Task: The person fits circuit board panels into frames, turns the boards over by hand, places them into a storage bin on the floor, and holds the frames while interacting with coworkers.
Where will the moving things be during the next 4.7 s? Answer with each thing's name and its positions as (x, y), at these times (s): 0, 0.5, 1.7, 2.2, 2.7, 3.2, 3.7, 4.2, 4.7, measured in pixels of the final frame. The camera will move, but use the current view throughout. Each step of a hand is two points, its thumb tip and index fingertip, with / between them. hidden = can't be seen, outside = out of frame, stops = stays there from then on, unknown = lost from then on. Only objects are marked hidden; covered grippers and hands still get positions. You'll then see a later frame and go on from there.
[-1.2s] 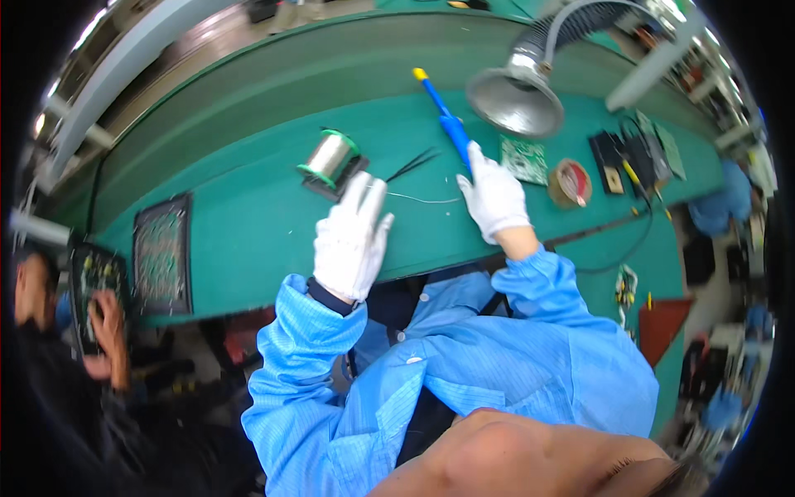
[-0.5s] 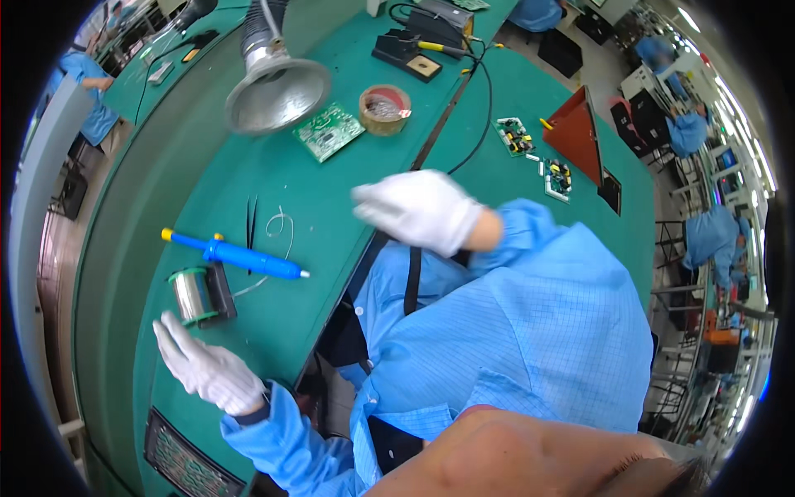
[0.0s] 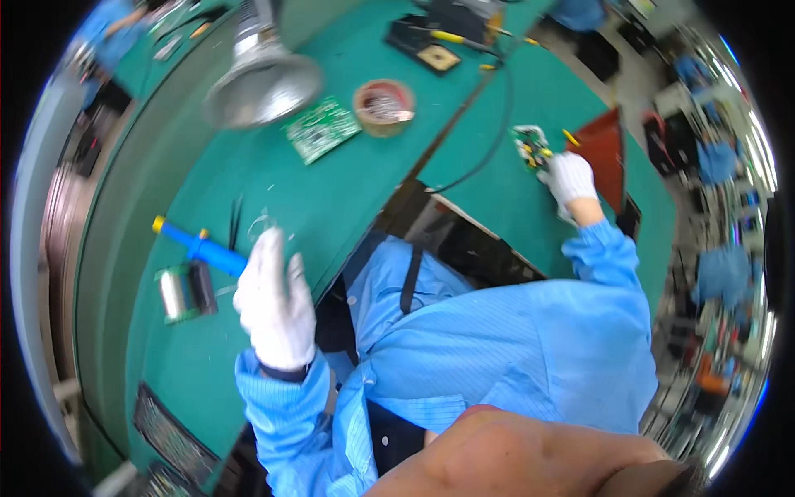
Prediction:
small green circuit board with yellow components: (554, 178) (327, 341) (220, 456) (232, 482) outside (203, 480) (200, 441) (196, 449) (199, 453)
left hand: (290, 261)/(277, 231) (379, 286)/(330, 252) (227, 368)/(239, 342) (206, 410)/(209, 374) (225, 413)/(243, 383) (244, 477)/(246, 459) outside (259, 482)/(255, 466) (242, 481)/(243, 466)
right hand: (544, 176)/(556, 172) (368, 257)/(368, 249) (217, 332)/(196, 305) (251, 410)/(203, 378) (282, 433)/(264, 462) (194, 388)/(168, 391) (193, 357)/(172, 369) (180, 372)/(162, 373) (196, 380)/(176, 383)

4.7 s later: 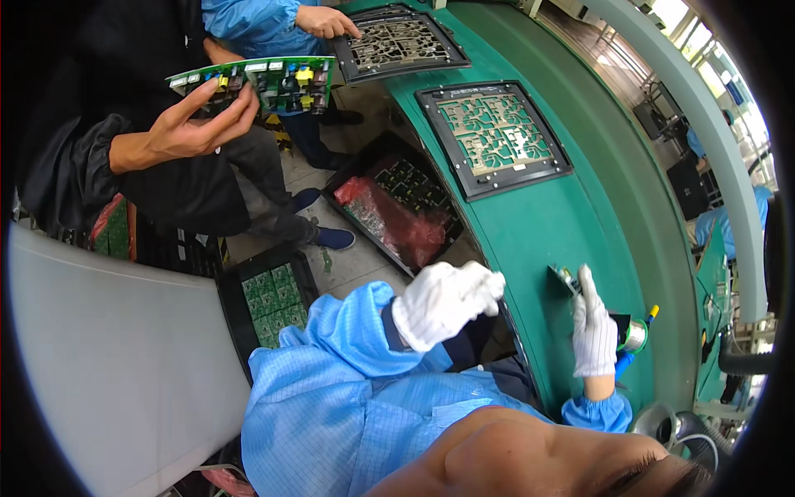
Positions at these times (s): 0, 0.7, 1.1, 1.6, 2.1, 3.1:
small green circuit board with yellow components: (565, 281) (582, 258) (554, 152) stops
black frame with metal cutout panel: (395, 43) (395, 43) (393, 73) (412, 77) (434, 90) (432, 94)
left hand: (496, 291)/(495, 293) (374, 65)/(366, 60) (344, 99)/(342, 91) (381, 91)/(381, 88) (394, 105)/(397, 96) (391, 118)/(398, 101)
right hand: (578, 301)/(586, 270) (604, 260)/(603, 252) (560, 136)/(558, 131) (481, 67)/(490, 80) (505, 89)/(515, 103) (503, 95)/(515, 106)

